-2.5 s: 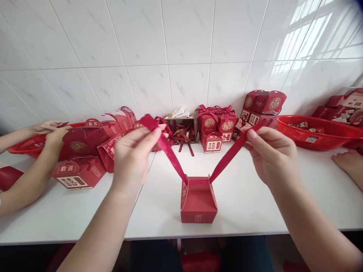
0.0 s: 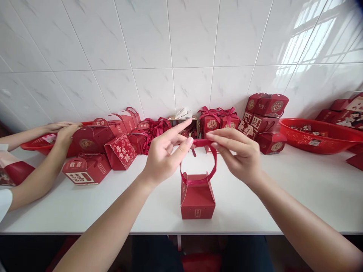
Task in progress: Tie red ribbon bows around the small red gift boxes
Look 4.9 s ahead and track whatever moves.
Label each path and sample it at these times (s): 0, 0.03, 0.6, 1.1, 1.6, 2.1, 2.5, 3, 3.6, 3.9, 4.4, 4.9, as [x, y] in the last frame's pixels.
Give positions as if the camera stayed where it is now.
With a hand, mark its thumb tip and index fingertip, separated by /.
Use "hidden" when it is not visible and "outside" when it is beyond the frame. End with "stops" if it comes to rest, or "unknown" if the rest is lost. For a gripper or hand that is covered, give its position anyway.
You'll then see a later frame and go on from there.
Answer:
red satin ribbon: [197, 180] [197, 180] [197, 184] [197, 183] [196, 186] [201, 186] [207, 178] [202, 176] [196, 186] [191, 185] [195, 177] [197, 179]
left hand: [192, 139]/[193, 121] [189, 142]/[189, 123] [153, 189]/[154, 187] [190, 187]/[184, 180] [187, 191]/[176, 185] [203, 189]/[205, 183] [199, 176]/[202, 177] [195, 173]/[195, 177] [185, 181]/[183, 189] [183, 183]/[178, 195] [207, 158]/[211, 159] [192, 183]/[191, 184]
right hand: [217, 144]/[205, 139] [222, 144]/[211, 139] [245, 186]/[241, 181] [206, 191]/[203, 177] [215, 180]/[221, 196] [221, 183]/[223, 185] [217, 180]/[227, 196] [206, 180]/[203, 180] [198, 186]/[195, 192] [197, 184]/[195, 188] [194, 185]/[197, 195] [198, 180]/[197, 184]

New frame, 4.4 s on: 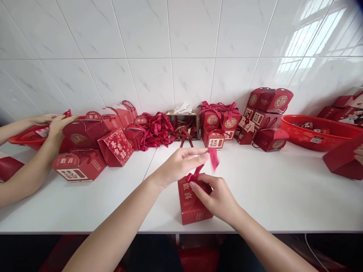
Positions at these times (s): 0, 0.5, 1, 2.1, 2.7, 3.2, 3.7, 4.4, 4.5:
red satin ribbon: [194, 176] [196, 177] [193, 181] [202, 184] [204, 192] [202, 189] stops
left hand: [207, 156]/[212, 157] [191, 182]/[190, 183] [185, 185]/[190, 187] [197, 184]/[198, 187] [197, 190]/[197, 191] [194, 185]/[193, 189] [186, 184]/[190, 178] [194, 199]/[194, 194] [195, 198]/[196, 195]
right hand: [194, 184]/[196, 195] [197, 179]/[197, 183] [196, 187]/[192, 183] [209, 185]/[203, 187] [211, 204]/[211, 191] [211, 182]/[193, 186] [210, 196]/[195, 198] [212, 195]/[197, 198] [213, 194]/[197, 198]

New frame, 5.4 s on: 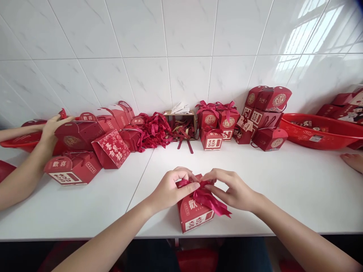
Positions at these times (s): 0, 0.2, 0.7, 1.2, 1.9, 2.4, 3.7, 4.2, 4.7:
small red gift box with rounded flaps: [195, 207] [197, 206] [197, 206] [198, 207] [197, 208] [200, 210] [247, 150] [215, 122] [211, 126]
red satin ribbon: [202, 191] [203, 189] [201, 194] [201, 191] [199, 192] [202, 196] [256, 139] [216, 108] [210, 112]
left hand: [199, 184]/[184, 190] [200, 183]/[197, 189] [200, 190]/[195, 195] [197, 193]/[194, 191] [202, 186]/[197, 195] [203, 192]/[181, 195] [173, 203]/[165, 184] [175, 205]/[171, 188] unknown
right hand: [210, 186]/[199, 183] [206, 180]/[201, 171] [211, 177]/[211, 169] [214, 179]/[211, 170] [207, 181]/[208, 186] [212, 180]/[213, 185] [239, 163]/[263, 141] [206, 128]/[223, 114] [207, 138]/[224, 123]

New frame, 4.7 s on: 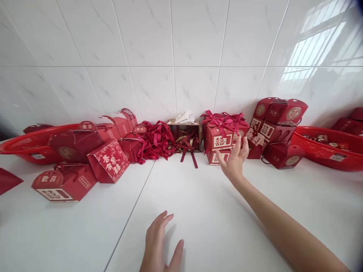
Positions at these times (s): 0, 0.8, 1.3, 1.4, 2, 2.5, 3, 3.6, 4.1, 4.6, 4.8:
red satin ribbon: hidden [157, 158] [170, 191] [172, 191] [191, 191] stops
red floral-patterned gift box: [109, 161] [109, 161] [109, 161] [109, 161] [131, 165] [171, 187] [172, 190] [176, 190] stops
dark red handle strap: hidden hidden hidden hidden hidden hidden hidden [187, 142] [214, 187] [201, 177] [192, 170]
right hand: [215, 153]/[236, 137] [205, 180]/[203, 166] [193, 217]/[188, 223] [197, 215]/[194, 221] [200, 179]/[200, 167] [176, 169]/[178, 174] [181, 137]/[184, 136] [186, 131]/[185, 132] [213, 161]/[213, 169] [207, 170]/[208, 171] [193, 163]/[196, 157]

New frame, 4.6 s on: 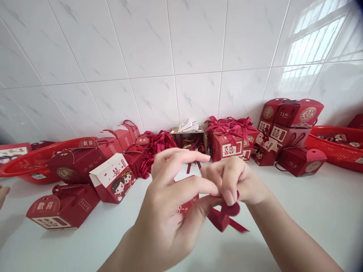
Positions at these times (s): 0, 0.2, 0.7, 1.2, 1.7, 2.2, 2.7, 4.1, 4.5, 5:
red floral-patterned gift box: [188, 207] [188, 207] [181, 205] [192, 170] [205, 169] [207, 180] [209, 181] [214, 184] [216, 182] [218, 181]
dark red handle strap: [225, 215] [211, 205] [224, 210] [198, 175] [201, 184] [207, 187] [208, 191] [179, 208] [187, 210] [188, 207]
left hand: [203, 189]/[218, 199] [199, 179]/[206, 187] [170, 192]/[181, 164] [180, 164]/[179, 134] [188, 171]/[197, 170] [189, 174]/[200, 174] [193, 177]/[203, 178] [176, 178]/[174, 175] [190, 193]/[207, 195] [203, 192]/[214, 191]
right hand: [231, 206]/[233, 207] [212, 194]/[215, 188] [230, 202]/[237, 195] [194, 171]/[195, 168] [207, 174]/[202, 180] [213, 175]/[205, 188] [212, 175]/[230, 156] [210, 202]/[224, 200] [213, 210]/[228, 212] [214, 208]/[230, 215]

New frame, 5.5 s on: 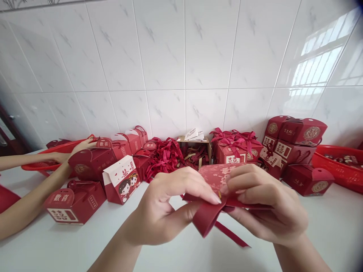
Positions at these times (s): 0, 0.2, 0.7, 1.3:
red floral-patterned gift box: [220, 184] [226, 180] [228, 178] [225, 193]
dark red handle strap: [206, 217] [207, 232] [204, 210] [200, 189]
left hand: [208, 208]/[225, 209] [200, 204]/[226, 219] [195, 194]/[226, 199] [201, 186]/[216, 184]
right hand: [228, 205]/[241, 215] [232, 209]/[244, 226] [231, 205]/[247, 225] [213, 186]/[214, 182]

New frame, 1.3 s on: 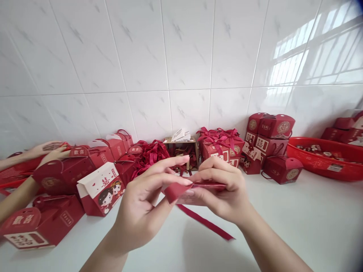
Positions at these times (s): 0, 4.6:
left hand: [178, 189]/[191, 185] [244, 250]/[241, 240]

